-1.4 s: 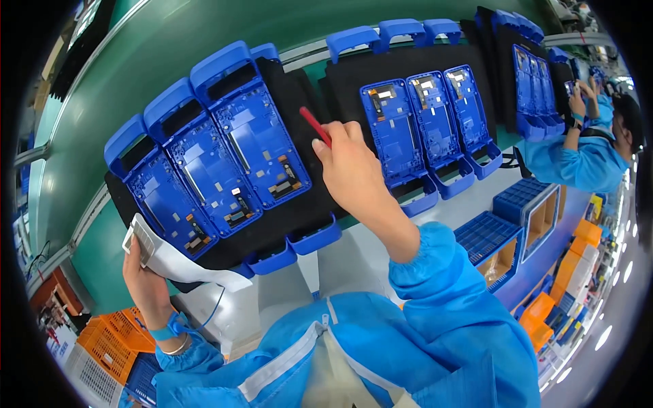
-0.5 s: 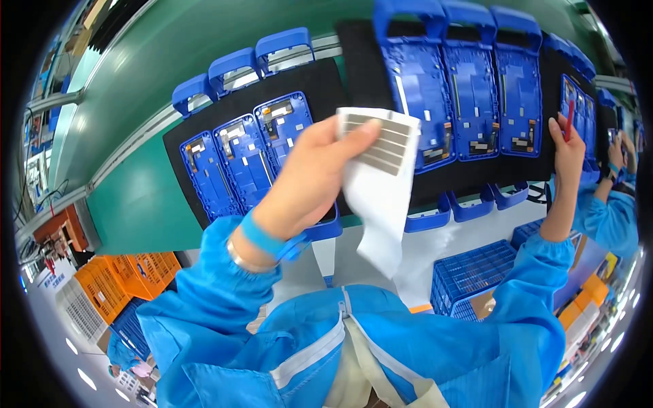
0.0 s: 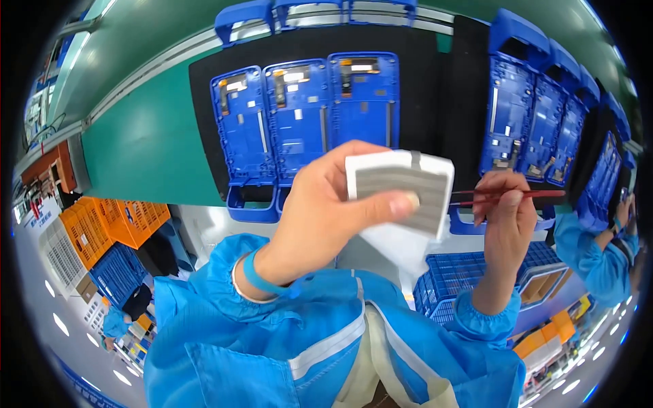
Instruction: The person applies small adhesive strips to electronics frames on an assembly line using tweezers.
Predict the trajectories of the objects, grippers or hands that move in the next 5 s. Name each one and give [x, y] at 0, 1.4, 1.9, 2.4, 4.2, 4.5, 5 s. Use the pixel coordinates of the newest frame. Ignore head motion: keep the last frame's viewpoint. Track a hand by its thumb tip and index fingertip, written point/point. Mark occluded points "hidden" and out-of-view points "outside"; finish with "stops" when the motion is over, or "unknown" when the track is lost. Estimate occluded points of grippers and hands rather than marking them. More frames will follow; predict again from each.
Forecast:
red tweezers: [508, 196] [448, 109] [443, 94] [440, 93] [384, 118] [311, 136] [186, 173]
white sheet of gray adhesive strips: [400, 199] [336, 164] [365, 137] [366, 136] [283, 150] [247, 171] [177, 206]
left hand: [408, 200]/[399, 164] [350, 147]/[338, 137] [353, 137]/[344, 126] [349, 138]/[348, 125] [288, 139]/[290, 125] [252, 169]/[254, 157] [180, 197]/[185, 193]
right hand: [516, 192]/[492, 186] [446, 96]/[453, 99] [439, 83]/[445, 85] [437, 83]/[443, 84] [378, 110]/[418, 99] [302, 134]/[344, 109] [160, 173]/[211, 149]

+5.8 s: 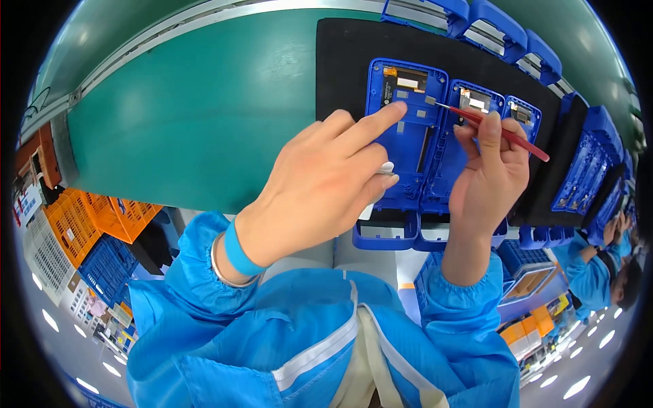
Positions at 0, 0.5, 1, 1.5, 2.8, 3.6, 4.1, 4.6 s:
red tweezers: [492, 128] [486, 115] [486, 115] [487, 115] [511, 169] [605, 228] [586, 238] [543, 227]
white sheet of gray adhesive strips: [377, 184] [379, 178] [380, 177] [388, 177] [289, 197] [542, 252] [525, 242] [454, 241]
black foam tray with three blue frames: [454, 133] [454, 133] [454, 133] [454, 133] [394, 139] [542, 180] [573, 194] [573, 194]
small gray adhesive strip: [430, 100] [422, 91] [420, 91] hidden hidden hidden hidden hidden
left hand: [374, 185]/[367, 175] [381, 162]/[369, 152] [381, 163]/[367, 152] [390, 164]/[381, 154] [281, 147]/[291, 157] [559, 216]/[544, 210] [539, 230]/[530, 214] [479, 229]/[464, 220]
right hand: [497, 118]/[494, 116] [483, 102]/[483, 105] [479, 99]/[479, 102] [477, 99]/[480, 103] [514, 184]/[518, 168] [600, 226]/[600, 222] [593, 247]/[581, 227] [549, 237]/[554, 215]

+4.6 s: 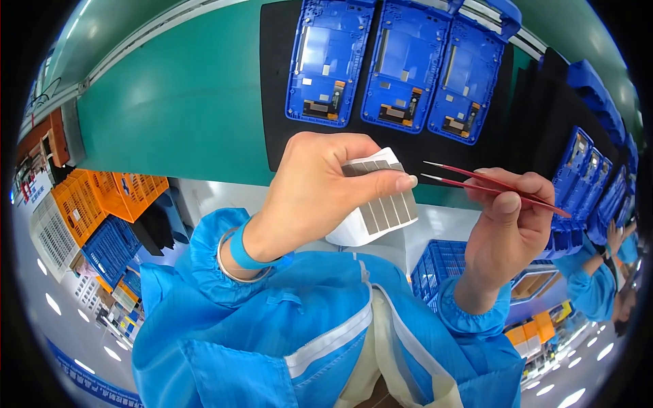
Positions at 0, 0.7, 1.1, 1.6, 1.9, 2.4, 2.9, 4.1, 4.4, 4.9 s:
red tweezers: [496, 187] [463, 168] [424, 131] [362, 129] [364, 129] [364, 129] [364, 128] [403, 173] [413, 176] [420, 171]
white sheet of gray adhesive strips: [375, 199] [367, 189] [333, 172] [324, 167] [327, 168] [325, 168] [326, 168] [324, 192] [335, 192] [341, 187]
small gray adhesive strip: hidden [382, 156] [360, 105] [309, 103] stops
left hand: [405, 186]/[390, 178] [392, 174]/[374, 172] [338, 170]/[327, 162] [318, 175]/[309, 165] [318, 177]/[311, 165] [315, 176]/[309, 165] [315, 175]/[310, 164] [341, 188]/[331, 179] [353, 189]/[341, 177] [361, 177]/[352, 177]
right hand: [503, 197]/[516, 174] [467, 162]/[481, 155] [432, 127]/[439, 124] [367, 126]/[383, 127] [368, 122]/[381, 128] [363, 122]/[382, 128] [363, 121]/[383, 127] [404, 170]/[433, 169] [417, 172]/[441, 173] [428, 168]/[445, 167]

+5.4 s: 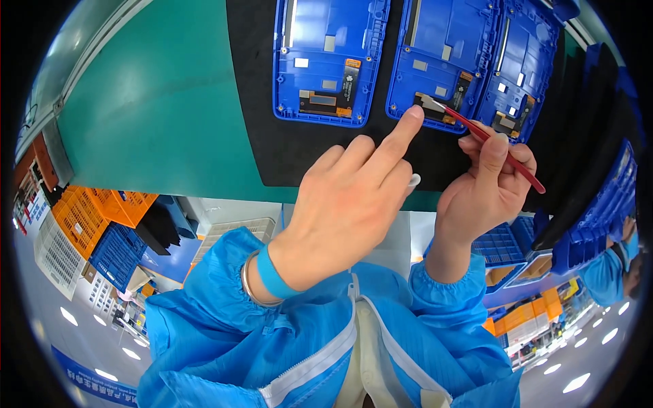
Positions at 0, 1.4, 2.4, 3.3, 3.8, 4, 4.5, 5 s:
red tweezers: [490, 141] [519, 199] [555, 155] [552, 138] [550, 139] [552, 139] [545, 129] [517, 134]
white sheet of gray adhesive strips: [412, 184] [398, 213] [481, 195] hidden hidden hidden [283, 138] [224, 134]
black foam tray with three blue frames: [418, 71] [418, 71] [418, 71] [418, 71] [418, 71] [418, 71] [434, 56] [396, 80]
small gray adhesive strip: hidden hidden [503, 126] [494, 115] [494, 117] hidden hidden hidden
left hand: [395, 189]/[392, 183] [407, 216]/[405, 194] [452, 194]/[461, 193] [454, 185]/[458, 187] [454, 187]/[458, 189] [462, 182]/[465, 184] [261, 80]/[249, 67] [190, 79]/[207, 66]
right hand: [500, 139]/[511, 145] [548, 210]/[548, 198] [565, 157]/[568, 153] [561, 137]/[563, 132] [555, 133]/[561, 131] [554, 135]/[561, 131] [543, 151]/[552, 126] [506, 139]/[516, 126]

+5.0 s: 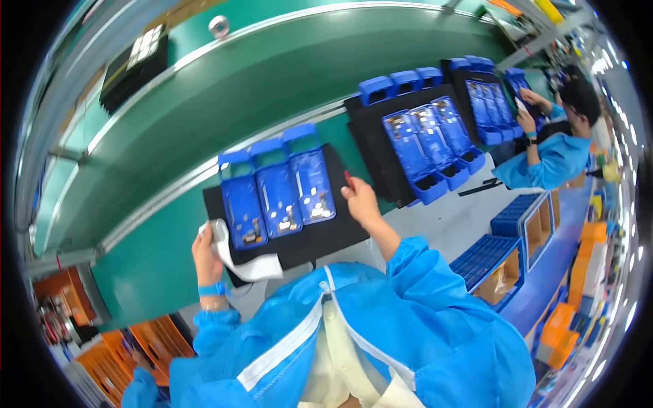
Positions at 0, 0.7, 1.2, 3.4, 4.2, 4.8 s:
red tweezers: [350, 182] [477, 98] [460, 111] [428, 99] [226, 199] [214, 216]
white sheet of gray adhesive strips: [227, 250] [387, 156] [359, 193] [296, 252] [183, 285] [162, 293]
black foam tray with three blue frames: [281, 202] [428, 101] [409, 123] [419, 113] stops
black foam tray with three blue frames: hidden hidden hidden [151, 261] [160, 233] [182, 236]
left hand: [208, 227]/[212, 223] [370, 119]/[371, 118] [337, 157]/[344, 158] [268, 248]/[269, 245] [168, 274]/[172, 275] [194, 279]/[187, 278]
right hand: [344, 189]/[348, 179] [472, 101]/[471, 95] [455, 105]/[451, 111] [420, 109]/[408, 106] [222, 210]/[226, 196] [209, 240]/[208, 226]

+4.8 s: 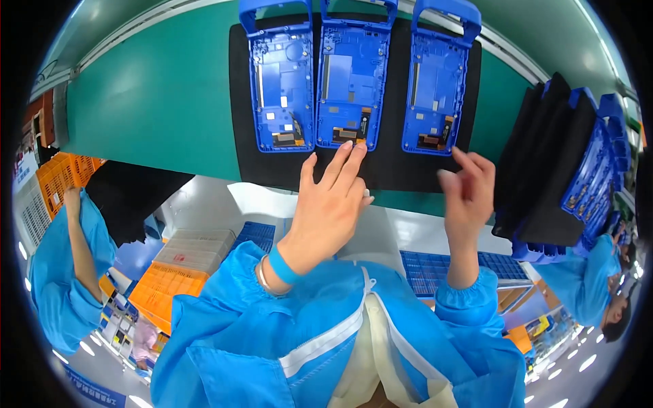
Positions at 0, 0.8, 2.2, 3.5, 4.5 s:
red tweezers: [469, 142] [485, 215] [475, 158] [469, 157] [449, 196]
white sheet of gray adhesive strips: [267, 199] [399, 219] [424, 198] [424, 193] [372, 216]
left hand: [363, 202]/[356, 199] [411, 222]/[407, 203] [408, 202]/[411, 195] [409, 197]/[409, 191] [391, 221]/[379, 206]
right hand: [445, 173]/[457, 152] [465, 217]/[486, 196] [471, 149]/[481, 150] [457, 143]/[475, 148] [426, 197]/[451, 183]

